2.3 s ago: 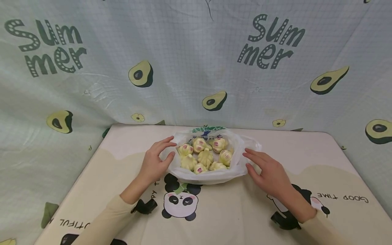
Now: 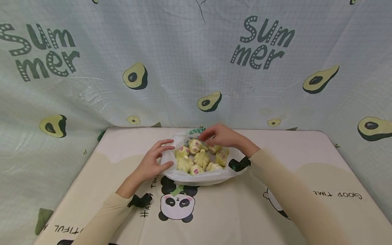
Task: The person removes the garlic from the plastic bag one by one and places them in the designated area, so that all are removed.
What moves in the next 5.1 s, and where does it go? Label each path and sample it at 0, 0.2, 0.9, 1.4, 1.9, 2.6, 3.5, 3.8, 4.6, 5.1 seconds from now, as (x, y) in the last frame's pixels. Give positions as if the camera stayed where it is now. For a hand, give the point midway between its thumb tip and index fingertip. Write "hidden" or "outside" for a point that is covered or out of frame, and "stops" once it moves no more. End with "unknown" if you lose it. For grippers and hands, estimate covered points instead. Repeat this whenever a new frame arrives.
pale garlic bulb: (202, 159) (202, 159) (201, 159) (201, 156) (206, 147) (237, 139) (266, 143) (268, 145) (266, 149) (266, 150)
right hand: (200, 142) (198, 147) (198, 153) (199, 149) (206, 139) (241, 131) (269, 135) (271, 138) (267, 143) (267, 141)

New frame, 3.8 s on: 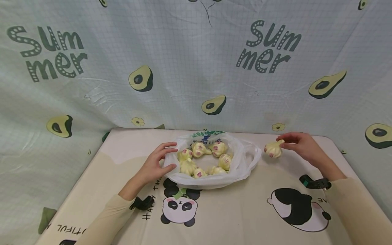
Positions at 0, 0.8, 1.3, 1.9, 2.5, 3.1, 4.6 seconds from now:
right hand: (276, 142) (271, 147) (271, 146) (263, 139) (237, 137) (213, 137) (188, 157)

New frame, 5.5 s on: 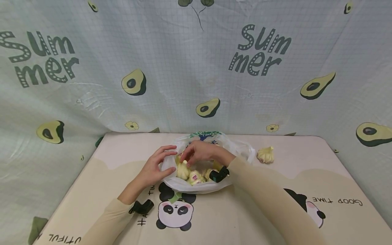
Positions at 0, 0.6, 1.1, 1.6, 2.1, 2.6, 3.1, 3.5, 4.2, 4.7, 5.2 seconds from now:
pale garlic bulb: (183, 171) (185, 164) (190, 157) (202, 152) (220, 149) (233, 140) (249, 138) (263, 139) (283, 148) (284, 157) (283, 159)
right hand: (182, 164) (184, 157) (190, 150) (203, 145) (221, 140) (238, 132) (252, 130) (267, 130) (289, 139) (288, 148) (286, 150)

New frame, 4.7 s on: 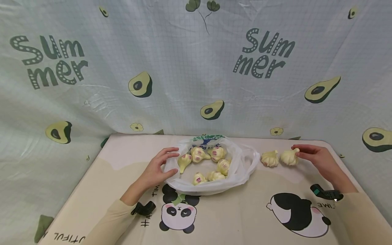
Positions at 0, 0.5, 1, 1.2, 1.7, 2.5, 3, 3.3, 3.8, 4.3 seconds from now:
right hand: (292, 150) (290, 152) (291, 152) (292, 152) (293, 151) (282, 145) (259, 148) (245, 151) (224, 151) (208, 148)

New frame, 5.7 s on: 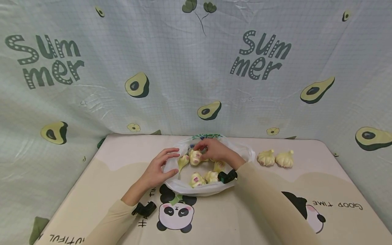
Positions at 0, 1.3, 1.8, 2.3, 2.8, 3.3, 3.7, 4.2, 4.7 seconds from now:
pale garlic bulb: (195, 157) (195, 162) (194, 158) (198, 156) (213, 151) (236, 144) (257, 142) (288, 140) (302, 148)
right hand: (194, 155) (192, 161) (196, 155) (201, 152) (216, 147) (240, 141) (261, 140) (293, 138) (307, 145)

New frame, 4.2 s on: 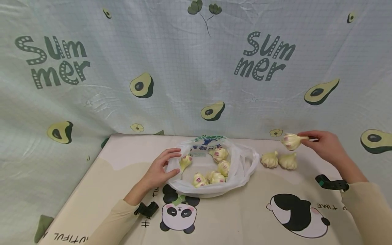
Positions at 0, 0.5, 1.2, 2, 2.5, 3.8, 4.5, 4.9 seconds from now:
pale garlic bulb: (292, 141) (306, 148) (303, 158) (305, 162) (306, 162) (300, 168) (296, 170) (299, 171)
right hand: (296, 138) (310, 145) (307, 155) (308, 157) (308, 157) (296, 163) (293, 164) (292, 168)

